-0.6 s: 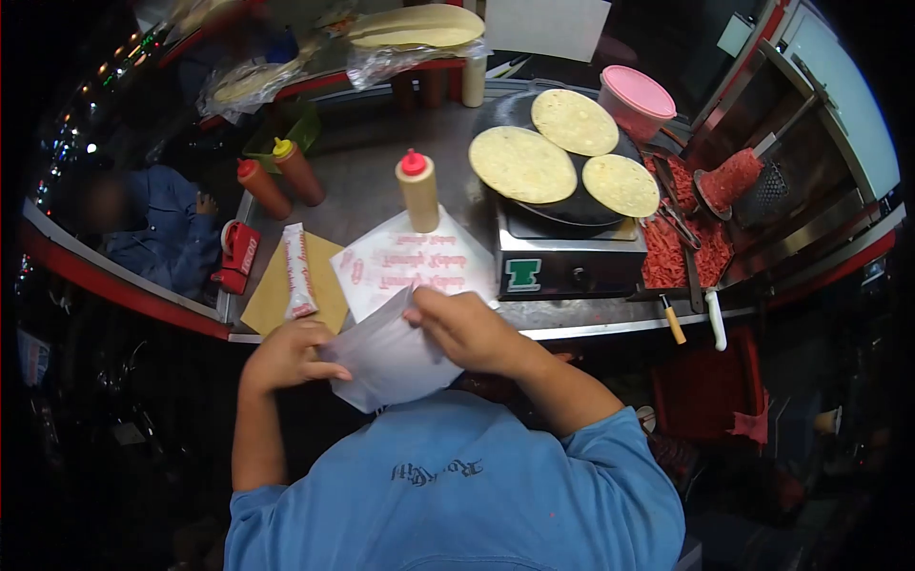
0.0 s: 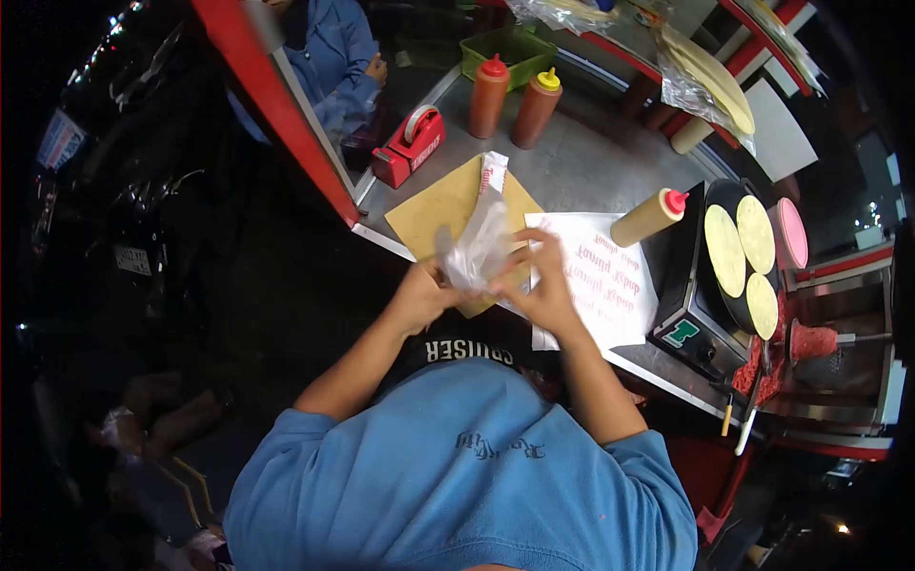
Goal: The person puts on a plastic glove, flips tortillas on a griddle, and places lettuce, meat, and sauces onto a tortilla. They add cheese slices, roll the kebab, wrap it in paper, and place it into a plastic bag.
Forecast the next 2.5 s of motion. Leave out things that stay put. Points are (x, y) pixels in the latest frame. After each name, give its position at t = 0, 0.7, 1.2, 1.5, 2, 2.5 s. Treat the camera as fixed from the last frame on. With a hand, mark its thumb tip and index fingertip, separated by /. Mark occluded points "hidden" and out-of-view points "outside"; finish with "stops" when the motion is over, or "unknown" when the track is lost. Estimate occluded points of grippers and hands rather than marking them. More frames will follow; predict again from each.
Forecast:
clear plastic bag: (478, 250) (375, 304) (420, 129) (481, 147) (462, 183) (479, 192)
sauce bottle with yellow cap: (536, 110) (551, 114) (532, 155) stops
paper-wrapped kebab: (490, 186) (490, 186) (481, 201) (527, 261) (479, 204) (467, 195)
left hand: (475, 288)/(472, 268) (341, 288)/(328, 268) (426, 151)/(397, 120) (464, 139)/(449, 118) (441, 220)/(427, 202) (444, 245)/(439, 238)
right hand: (509, 267)/(521, 260) (517, 125)/(544, 114) (473, 210)/(513, 185) (522, 286)/(534, 231) (469, 219)/(496, 185) (528, 233)/(529, 233)

